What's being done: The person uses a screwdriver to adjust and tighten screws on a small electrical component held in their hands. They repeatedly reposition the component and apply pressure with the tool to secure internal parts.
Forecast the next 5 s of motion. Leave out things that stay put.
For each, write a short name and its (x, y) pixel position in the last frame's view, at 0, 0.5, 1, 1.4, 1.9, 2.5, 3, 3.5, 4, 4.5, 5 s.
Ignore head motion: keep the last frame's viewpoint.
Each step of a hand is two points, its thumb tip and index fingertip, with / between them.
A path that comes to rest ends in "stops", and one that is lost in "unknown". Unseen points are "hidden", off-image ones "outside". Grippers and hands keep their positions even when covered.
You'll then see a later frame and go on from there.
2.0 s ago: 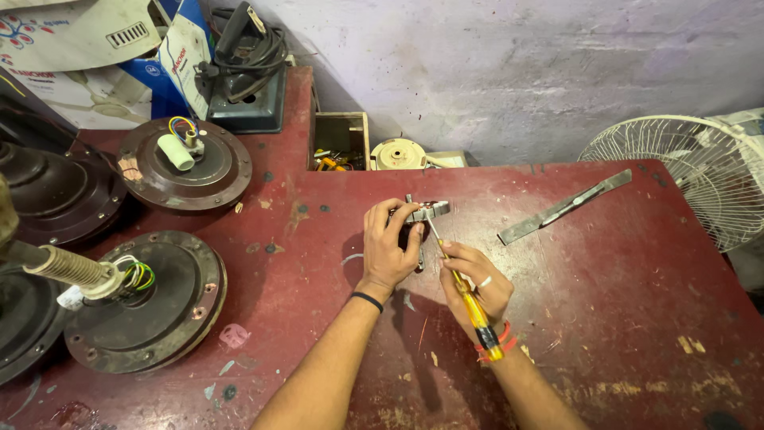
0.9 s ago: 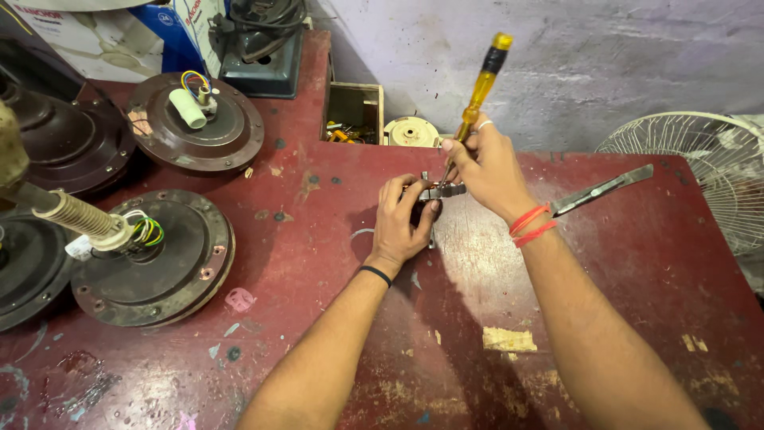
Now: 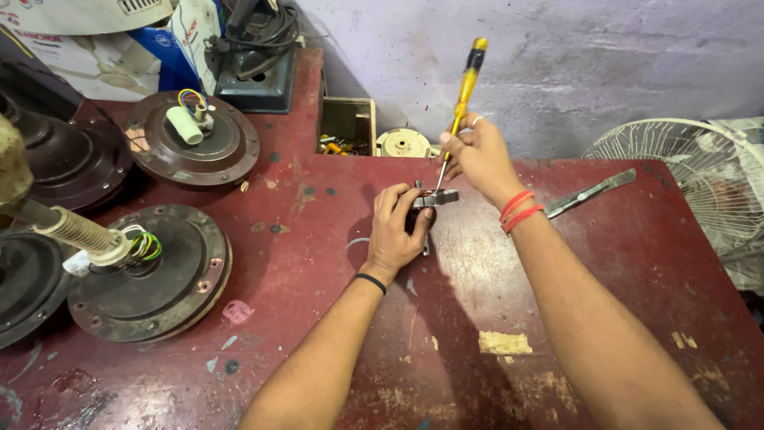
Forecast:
yellow-handled screwdriver: (461, 110) (456, 112) (451, 115) (487, 214) (467, 240) stops
left hand: (431, 210)/(419, 191) (431, 209)/(424, 191) (431, 208)/(425, 191) (428, 210)/(424, 188) (427, 208)/(430, 188) (426, 236)/(445, 218) (432, 225)/(429, 214) (426, 224)/(424, 194) (420, 219)/(423, 191) (432, 181)/(432, 184) (430, 194)/(429, 185)
right hand: (444, 136)/(450, 132) (434, 143)/(448, 140) (431, 146)/(441, 141) (478, 228)/(486, 230) (459, 220)/(466, 221) (438, 267)/(435, 264) (455, 199)/(458, 201) (451, 184)/(455, 191) (445, 179)/(450, 185) (443, 190)/(446, 190) (449, 206)/(452, 204)

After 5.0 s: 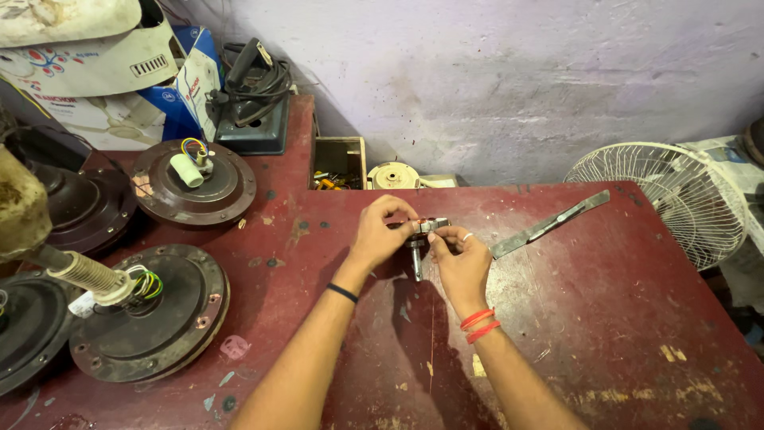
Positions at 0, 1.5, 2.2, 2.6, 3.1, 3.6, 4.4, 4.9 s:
left hand: (413, 225)/(412, 217) (417, 241)/(416, 221) (424, 241)/(420, 223) (423, 244)/(419, 227) stops
right hand: (432, 236)/(434, 233) (425, 251)/(426, 248) (419, 323)/(419, 320) (446, 405)/(436, 393) outside (512, 283)/(522, 265) (427, 258)/(426, 258) (426, 266)/(427, 262)

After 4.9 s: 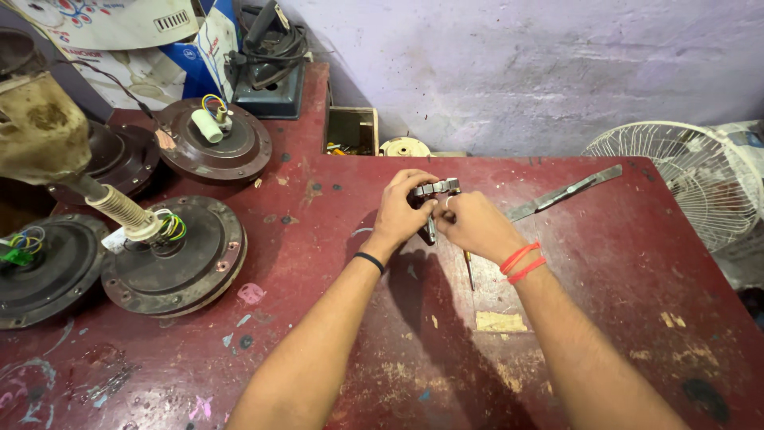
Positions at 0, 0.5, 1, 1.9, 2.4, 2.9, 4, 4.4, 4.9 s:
yellow-handled screwdriver: (464, 234) (464, 234) (464, 234) (464, 234) (464, 234) (464, 234) (463, 229) (481, 205) (496, 227)
left hand: (433, 204)/(433, 181) (425, 191)/(429, 175) (426, 184)/(424, 182) (427, 185)/(423, 184) (436, 195)/(432, 178) stops
right hand: (438, 221)/(439, 218) (436, 183)/(438, 176) (439, 192)/(444, 189) (442, 201)/(443, 198) (449, 186)/(451, 187) (446, 199)/(447, 198) (468, 254)/(479, 246) (474, 233)/(474, 233) (455, 208)/(461, 205)

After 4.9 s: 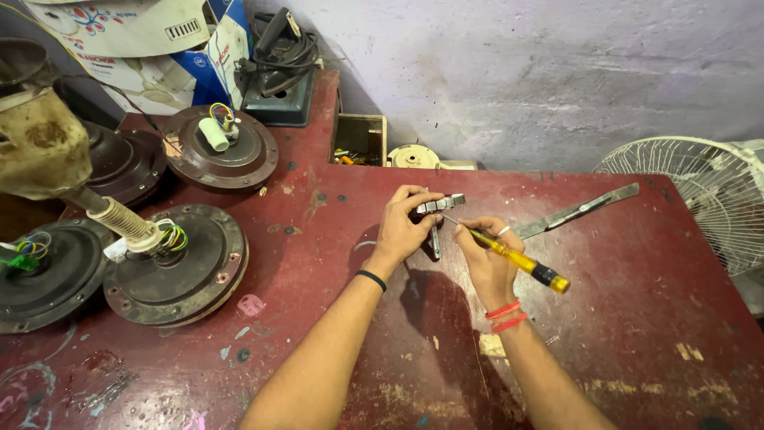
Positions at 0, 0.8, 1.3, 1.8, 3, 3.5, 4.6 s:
yellow-handled screwdriver: (499, 248) (495, 260) (507, 243) (484, 249) (469, 260) stops
right hand: (457, 227)/(464, 224) (462, 232)/(468, 230) (475, 229)/(480, 226) (480, 254)/(489, 255) (449, 224)/(448, 218) (440, 205)/(442, 197) (457, 190)/(467, 196)

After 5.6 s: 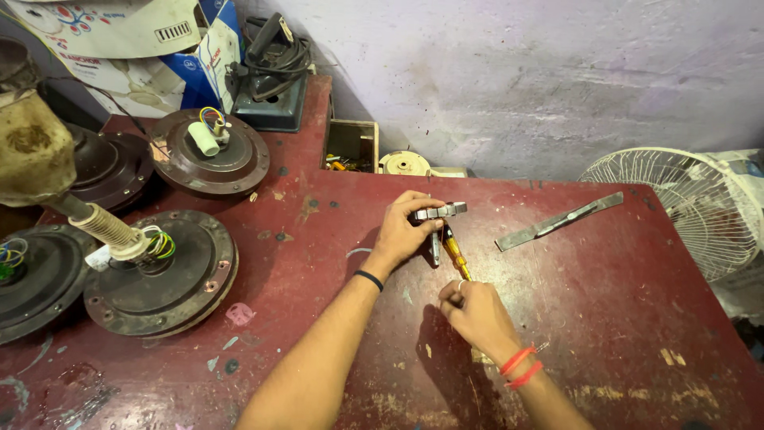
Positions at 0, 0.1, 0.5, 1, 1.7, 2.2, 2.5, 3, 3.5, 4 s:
left hand: (441, 226)/(442, 205) (440, 227)/(443, 207) (448, 223)/(442, 204) (440, 225)/(439, 200) (428, 228)/(411, 183) (441, 254)/(432, 253) (458, 271)/(461, 268) (418, 391)/(422, 410) (414, 350)/(404, 307) (443, 218)/(445, 195)
right hand: (448, 304)/(444, 299) (448, 304)/(445, 300) (470, 295)/(482, 283) (456, 230)/(456, 197) (457, 221)/(461, 203) (447, 224)/(449, 205) (447, 224)/(447, 204) (451, 221)/(451, 202) (444, 225)/(444, 202) (457, 223)/(470, 207)

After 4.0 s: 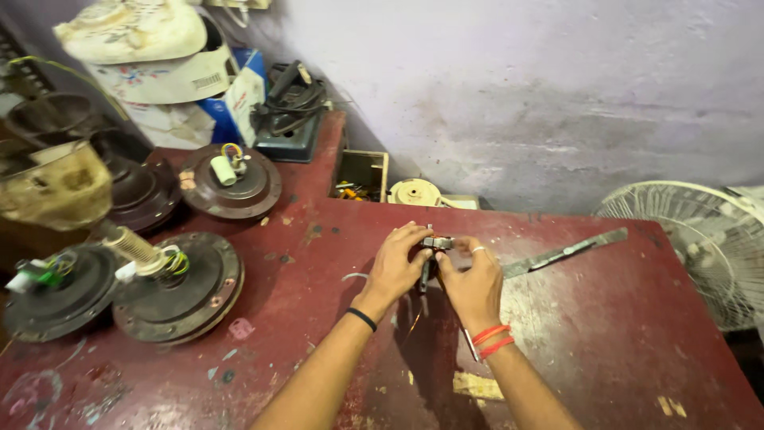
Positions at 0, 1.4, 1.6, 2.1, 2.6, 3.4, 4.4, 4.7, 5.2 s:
right hand: (440, 257)/(454, 242) (432, 238)/(435, 235) (437, 233)/(441, 233) (441, 229)/(445, 229) (438, 260)/(443, 262) (442, 271)/(443, 273) (439, 269)/(439, 272) (436, 269)/(435, 274) (433, 325)/(434, 323)

